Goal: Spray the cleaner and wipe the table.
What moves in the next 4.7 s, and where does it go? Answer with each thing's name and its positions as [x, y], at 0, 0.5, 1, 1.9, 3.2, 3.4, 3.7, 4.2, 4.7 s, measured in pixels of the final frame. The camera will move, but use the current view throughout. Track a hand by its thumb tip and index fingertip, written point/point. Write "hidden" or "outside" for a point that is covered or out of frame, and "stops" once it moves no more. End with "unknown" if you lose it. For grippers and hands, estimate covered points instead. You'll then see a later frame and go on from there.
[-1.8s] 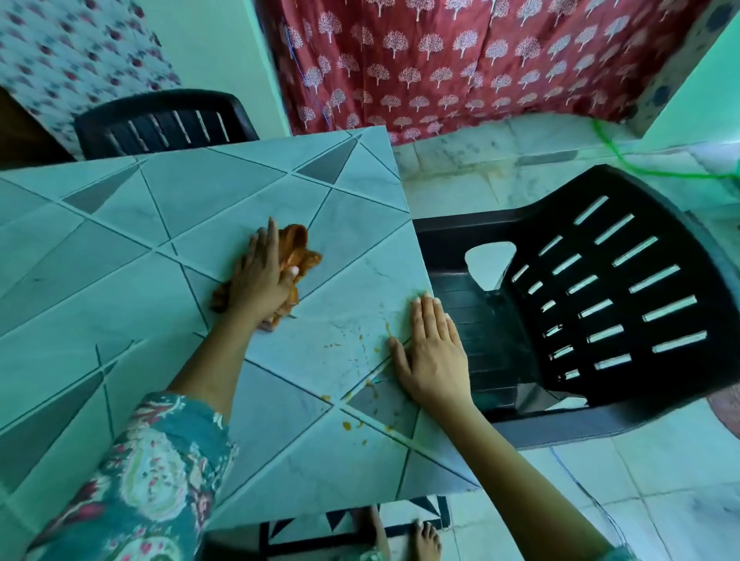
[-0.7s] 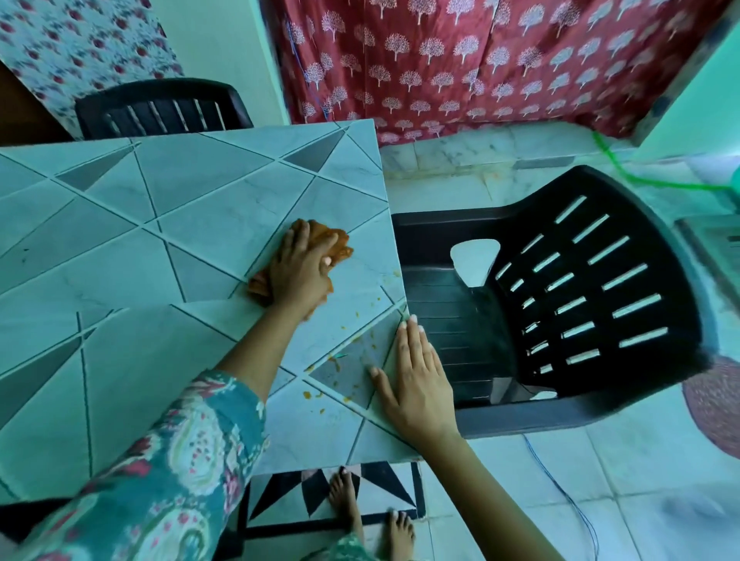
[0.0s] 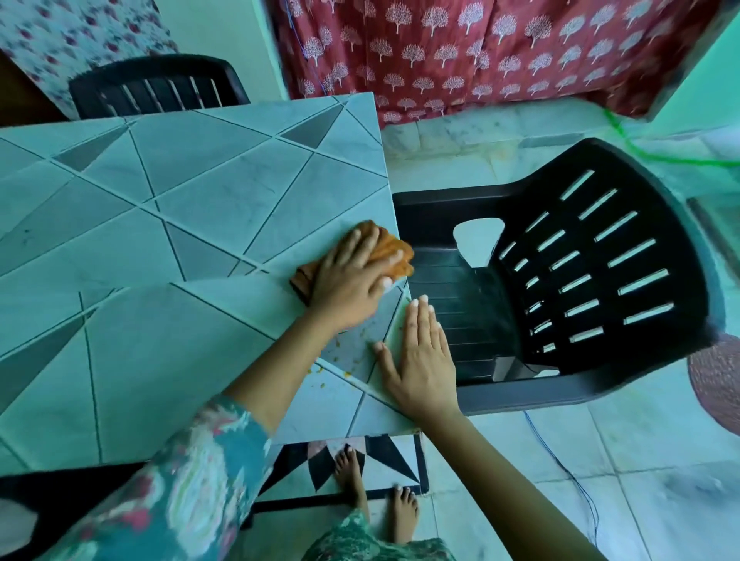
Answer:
orange cleaning cloth: [361, 260] [327, 277] [271, 314] [363, 318] [336, 348] [374, 414] [231, 347] [270, 343] [326, 339]
left hand: [383, 277]/[394, 253] [344, 278]/[350, 249] [290, 320]/[299, 290] [392, 325]/[394, 286] [354, 356]/[377, 324] [387, 438]/[418, 405] [243, 347]/[255, 311] [284, 348]/[296, 310] [335, 346]/[358, 315]
right hand: [380, 340]/[415, 299] [399, 347]/[415, 306] [404, 345]/[417, 305] [414, 315]/[413, 290] [409, 292]/[401, 284] [410, 301]/[403, 286] [413, 324]/[407, 303] [420, 392]/[422, 343] [422, 434]/[426, 370]

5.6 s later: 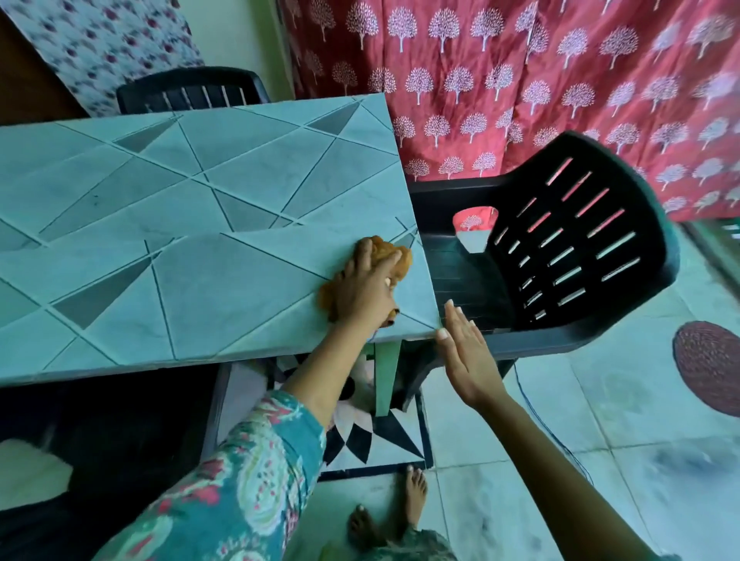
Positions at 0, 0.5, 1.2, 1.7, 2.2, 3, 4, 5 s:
orange cleaning cloth: [370, 275] [348, 341] [255, 363] [220, 273] [316, 206] [376, 257] outside outside
left hand: [384, 283]/[395, 251] [349, 318]/[345, 300] [215, 340]/[255, 326] [228, 255]/[219, 253] [326, 200]/[330, 184] [379, 262]/[400, 230] outside outside
right hand: [440, 331]/[447, 300] [431, 337]/[433, 300] [359, 324]/[354, 281] [323, 270]/[332, 241] [389, 226]/[395, 216] [430, 263]/[433, 252] [75, 322]/[88, 273] outside

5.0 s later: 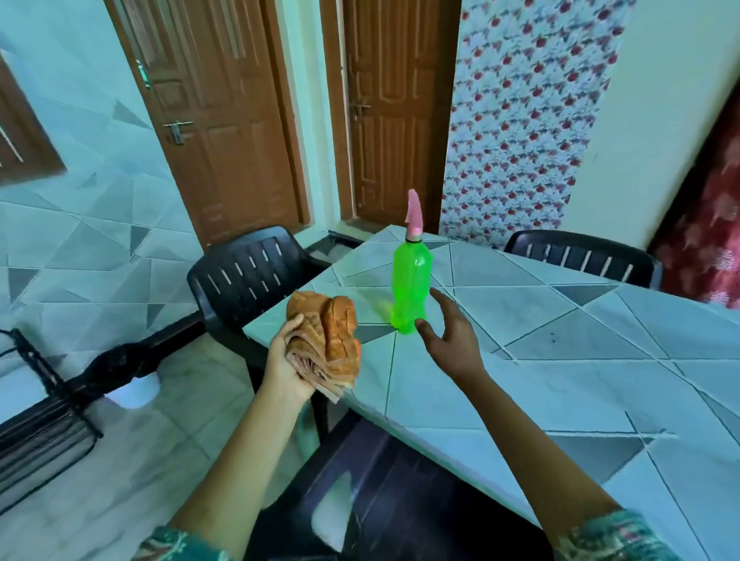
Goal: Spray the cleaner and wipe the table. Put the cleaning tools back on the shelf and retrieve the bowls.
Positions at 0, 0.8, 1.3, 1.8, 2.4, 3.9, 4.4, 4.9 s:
orange cleaning cloth: [324, 344] [329, 292] [109, 407] outside outside outside outside outside
green spray bottle with pink trigger: [412, 275] [413, 279] [258, 371] outside outside outside outside outside
left hand: [307, 317]/[328, 319] [316, 271]/[329, 273] unknown
right hand: [418, 320]/[432, 289] [399, 232]/[406, 211] unknown

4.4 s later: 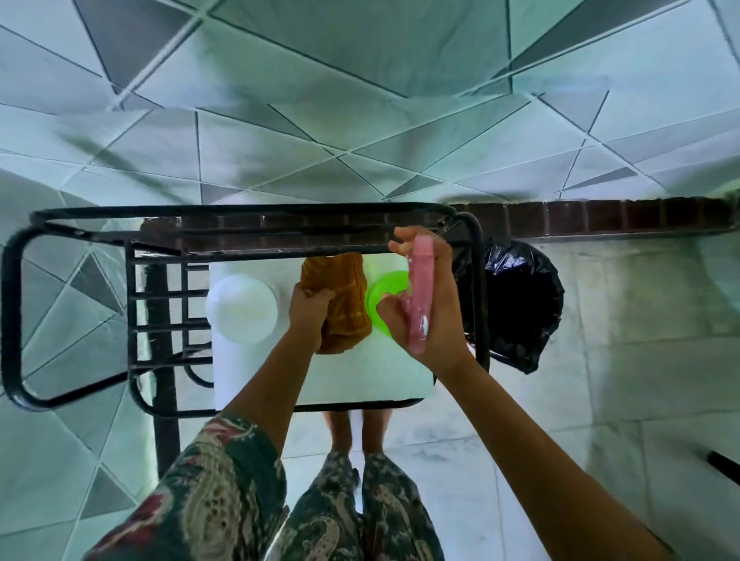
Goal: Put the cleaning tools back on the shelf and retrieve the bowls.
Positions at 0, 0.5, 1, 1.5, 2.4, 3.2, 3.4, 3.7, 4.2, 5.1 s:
orange cleaning cloth: [336, 301] [338, 299] [322, 305] [322, 305] [322, 305] hidden hidden hidden hidden hidden
white bowl with pink floral pattern: [242, 308] [242, 308] [242, 308] [242, 308] [249, 547] hidden hidden hidden hidden hidden
left hand: [326, 285]/[313, 283] [332, 305]/[308, 282] [303, 333]/[293, 311] [197, 330]/[189, 324] [192, 515]/[202, 467] unknown
right hand: [374, 290]/[398, 239] [370, 304]/[407, 245] [414, 363]/[447, 319] [266, 343]/[285, 319] outside unknown

